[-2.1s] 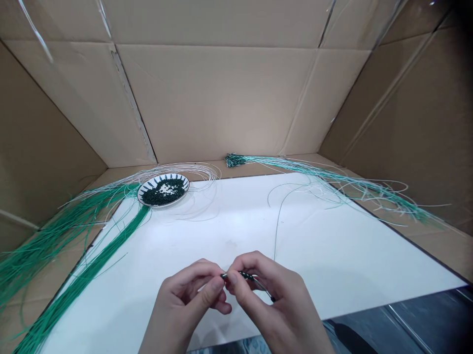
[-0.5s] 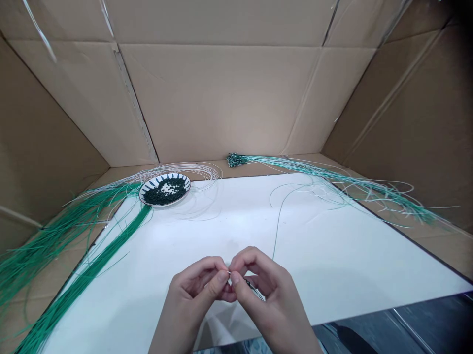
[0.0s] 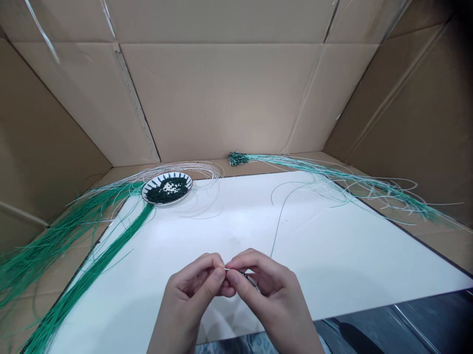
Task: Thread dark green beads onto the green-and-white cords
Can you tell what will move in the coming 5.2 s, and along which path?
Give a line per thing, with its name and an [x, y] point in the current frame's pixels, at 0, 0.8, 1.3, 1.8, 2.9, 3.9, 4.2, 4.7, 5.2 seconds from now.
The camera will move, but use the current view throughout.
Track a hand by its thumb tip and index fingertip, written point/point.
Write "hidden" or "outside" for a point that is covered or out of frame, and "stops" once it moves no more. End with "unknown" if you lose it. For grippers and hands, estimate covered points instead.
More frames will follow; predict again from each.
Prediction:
green-and-white cord with dark green beads: [249, 278] [246, 281] [257, 284] [250, 282] [259, 297] stops
left hand: [230, 264]/[225, 286] [228, 263]/[223, 283] [232, 265]/[225, 284] [233, 268]/[221, 254] [235, 272]/[221, 264] [237, 273]/[221, 267] stops
right hand: [226, 271]/[224, 275] [230, 287]/[225, 269] [234, 276]/[228, 284] [240, 274]/[244, 293] [229, 295]/[246, 302] [227, 294]/[248, 302] [228, 296]/[247, 303] [228, 298]/[245, 305] [228, 291]/[243, 303]

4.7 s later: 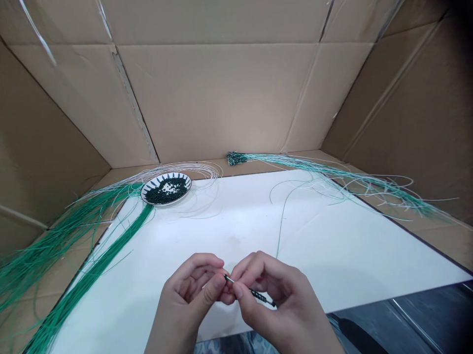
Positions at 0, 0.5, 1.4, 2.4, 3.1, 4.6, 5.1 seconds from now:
green-and-white cord with dark green beads: [255, 293] [255, 292] [238, 283] [231, 289] [231, 297] [241, 283] [249, 280]
left hand: [234, 271]/[222, 268] [234, 271]/[221, 268] [227, 270]/[207, 256] [237, 282]/[210, 267] [239, 300]/[219, 287] [230, 271]/[230, 287] [218, 266]/[222, 287]
right hand: [226, 295]/[242, 301] [226, 287]/[240, 299] [235, 281]/[249, 300] [224, 297]/[250, 306] [228, 295]/[243, 319] [230, 286]/[237, 289] [224, 279]/[222, 283]

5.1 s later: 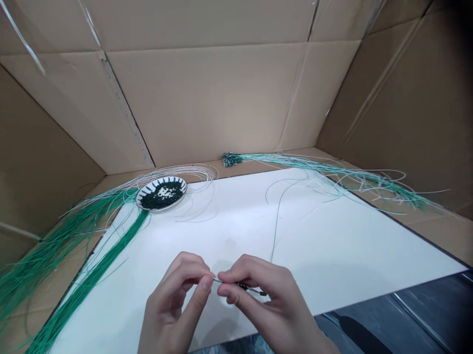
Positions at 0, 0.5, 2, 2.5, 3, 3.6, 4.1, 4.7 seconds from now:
green-and-white cord with dark green beads: [241, 285] [213, 268] [206, 240] [180, 247] [179, 244] [161, 279] [164, 282] [169, 253]
right hand: [216, 285]/[215, 289] [225, 283]/[214, 267] [228, 229]/[233, 233] [203, 230]/[208, 235] [195, 230]/[207, 232] [187, 277]/[178, 269] [185, 273]/[179, 274] [184, 246]/[184, 249]

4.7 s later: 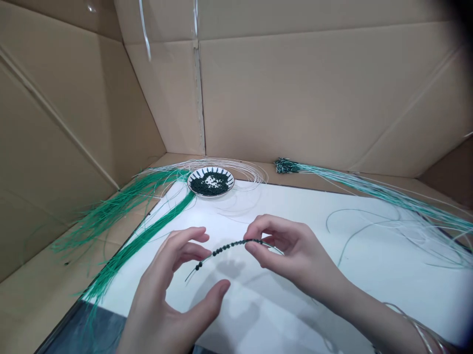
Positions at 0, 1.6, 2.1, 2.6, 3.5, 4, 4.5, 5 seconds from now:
green-and-white cord with dark green beads: [229, 246] [240, 259] [234, 270] [231, 281] [234, 285] [239, 242] [245, 268] [259, 265]
right hand: [245, 246]/[247, 250] [257, 269]/[263, 271] [252, 277]/[253, 274] [253, 281]/[256, 290] [258, 281]/[260, 288] [256, 247]/[260, 250] [233, 274]/[225, 270] [240, 268]/[232, 272]

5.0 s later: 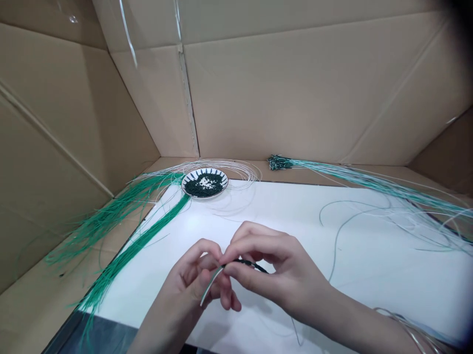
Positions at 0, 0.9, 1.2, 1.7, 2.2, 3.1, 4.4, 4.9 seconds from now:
green-and-white cord with dark green beads: [244, 263] [220, 247] [215, 237] [220, 241] [223, 246] [196, 242] hidden hidden
left hand: [213, 261]/[224, 268] [195, 245]/[195, 257] [186, 237]/[183, 251] [193, 236]/[192, 258] [195, 244]/[193, 268] unknown
right hand: [226, 267]/[218, 271] [234, 285]/[233, 249] [250, 252]/[250, 241] [245, 235]/[247, 243] [250, 235]/[249, 244] [284, 251]/[270, 251] [394, 202]/[386, 188] [259, 231]/[251, 228]

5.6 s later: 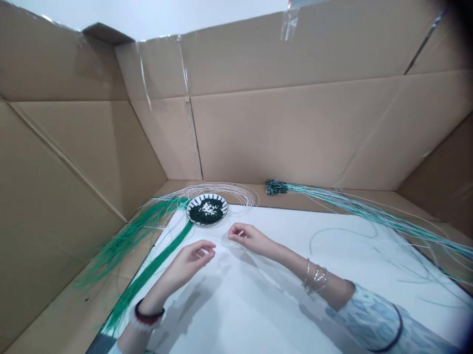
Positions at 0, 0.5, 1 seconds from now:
thin white cord: [226, 237] [238, 238] [248, 246]
left hand: [216, 252]/[217, 253] [237, 241]/[236, 243] [115, 299]/[119, 302]
right hand: [225, 238]/[224, 236] [237, 235]/[236, 239] [256, 251]/[261, 259]

